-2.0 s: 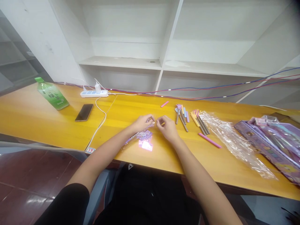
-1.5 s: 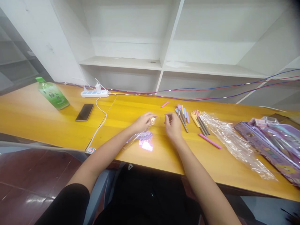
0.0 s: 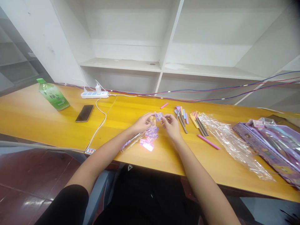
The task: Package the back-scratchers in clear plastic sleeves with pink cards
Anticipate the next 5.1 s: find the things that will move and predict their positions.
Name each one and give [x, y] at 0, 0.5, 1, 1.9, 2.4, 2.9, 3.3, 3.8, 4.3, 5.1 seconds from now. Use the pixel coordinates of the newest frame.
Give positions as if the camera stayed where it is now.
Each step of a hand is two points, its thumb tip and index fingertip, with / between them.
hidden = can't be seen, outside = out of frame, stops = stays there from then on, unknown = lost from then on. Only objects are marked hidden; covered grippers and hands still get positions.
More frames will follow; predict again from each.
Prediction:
small pink card: [158, 116] [158, 117] [157, 118] [157, 119] [157, 119] [158, 121] [156, 121] [156, 122] [156, 121] [158, 125]
left hand: [151, 125]/[158, 114] [153, 126]/[156, 112] [153, 125]/[157, 112] [154, 126]/[156, 115] [155, 125]/[158, 113] [154, 126]/[159, 113] [155, 126]/[159, 113] [156, 122]/[158, 115] [155, 122]/[160, 118] [155, 125]/[161, 121]

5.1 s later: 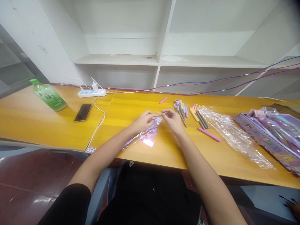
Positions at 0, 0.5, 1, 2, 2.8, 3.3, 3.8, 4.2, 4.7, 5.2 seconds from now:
purple back-scratcher in clear sleeve: [140, 134] [139, 134] [138, 133] [138, 132] [133, 131] outside outside [297, 137] hidden hidden
small pink card: [157, 121] [156, 121] [154, 119] [153, 118] [142, 108] outside hidden hidden hidden hidden
blue telescopic back-scratcher: [182, 116] [182, 116] [182, 116] [182, 116] [182, 116] [182, 116] [182, 116] [182, 116] [182, 116] [179, 110]
left hand: [154, 121]/[160, 116] [153, 121]/[159, 117] [152, 118]/[153, 118] [152, 117]/[153, 116] [140, 105]/[139, 105] [141, 107]/[143, 107] [143, 110]/[145, 110] [145, 113]/[147, 112] [149, 117]/[151, 117] [151, 119]/[153, 120]
right hand: [160, 113]/[162, 112] [160, 113]/[162, 112] [157, 116]/[158, 115] [153, 118]/[156, 125] [126, 135]/[130, 132] [287, 109]/[281, 107] unknown

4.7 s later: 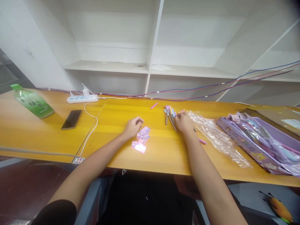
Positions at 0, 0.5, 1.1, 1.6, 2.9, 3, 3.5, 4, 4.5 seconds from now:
blue telescopic back-scratcher: [171, 121] [169, 116] [172, 117] [180, 111] [152, 108] [147, 113] [161, 112] [166, 111] [153, 115]
light blue handle grip: [173, 112] [173, 112] [173, 112] [173, 112] [145, 120] [144, 122] [145, 119] [150, 122] [139, 118]
left hand: [140, 123]/[143, 123] [143, 126]/[145, 126] [143, 126]/[145, 128] [143, 127]/[146, 128] [141, 117]/[143, 119] [142, 118]/[141, 119] [142, 121]/[140, 122] [148, 124]/[147, 134] [141, 116]/[143, 120]
right hand: [176, 115]/[176, 116] [170, 120]/[173, 120] [175, 121]/[176, 119] [178, 115]/[182, 116] [149, 119]/[151, 118] [143, 123]/[145, 121] [150, 116]/[154, 118] [155, 113]/[161, 119] [146, 119]/[152, 124]

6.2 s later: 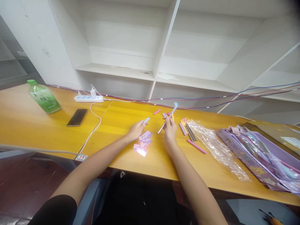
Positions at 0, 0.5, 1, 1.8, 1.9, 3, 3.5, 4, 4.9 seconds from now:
blue telescopic back-scratcher: [167, 119] [168, 121] [166, 121] [165, 122] [166, 121] [170, 120] [165, 120] [162, 122] [155, 123]
left hand: [146, 123]/[148, 125] [146, 125]/[149, 125] [146, 127]/[149, 126] [147, 127]/[149, 127] [147, 127]/[149, 126] [144, 123]/[145, 120] [140, 116]/[141, 119] [140, 118]/[142, 121] [146, 125]/[142, 127]
right hand: [168, 117]/[165, 120] [171, 116]/[168, 121] [168, 117]/[165, 121] [167, 118]/[162, 122] [167, 119]/[161, 122] [176, 116]/[170, 119] [180, 116]/[179, 119] [175, 118]/[177, 122] [163, 118]/[166, 127]

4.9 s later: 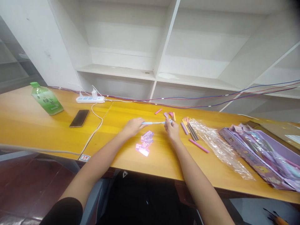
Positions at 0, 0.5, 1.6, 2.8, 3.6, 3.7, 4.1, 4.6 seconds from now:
blue telescopic back-scratcher: [157, 123] [150, 127] [161, 141] [145, 140] [144, 143] [144, 140] [158, 146] [161, 150]
light blue handle grip: [146, 123] [144, 128] hidden hidden [123, 141] [118, 136] [90, 133] hidden
left hand: [148, 125]/[144, 127] [148, 129]/[146, 131] [114, 132]/[111, 134] unknown
right hand: [165, 118]/[168, 126] [156, 129]/[154, 124] [217, 147]/[216, 149] [157, 141]/[158, 144] [154, 141]/[156, 144] [164, 140]/[165, 143] [216, 153]/[217, 156] [220, 156]/[221, 160]

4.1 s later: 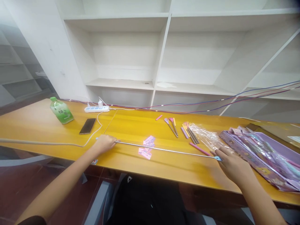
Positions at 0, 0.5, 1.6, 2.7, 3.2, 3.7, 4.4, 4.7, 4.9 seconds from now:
blue telescopic back-scratcher: [159, 149] [163, 153] [149, 141] [158, 140] [170, 153] [157, 137] [142, 129] [141, 128] [141, 127]
light blue handle grip: [98, 139] hidden hidden hidden [118, 143] [126, 138] [136, 132] stops
empty clear plastic sleeve: hidden hidden hidden hidden hidden hidden [212, 142] [218, 132] [232, 126]
left hand: [117, 141]/[112, 144] [119, 147]/[114, 146] [151, 143]/[145, 141] [118, 134]/[118, 135] [121, 145]/[118, 145] [149, 138]/[144, 139] [140, 131]/[139, 134] [138, 130]/[138, 133] [138, 130]/[141, 128]
right hand: [216, 155]/[218, 159] [220, 158]/[222, 162] [160, 138]/[161, 141] [214, 151]/[208, 147] [238, 164]/[236, 163] unknown

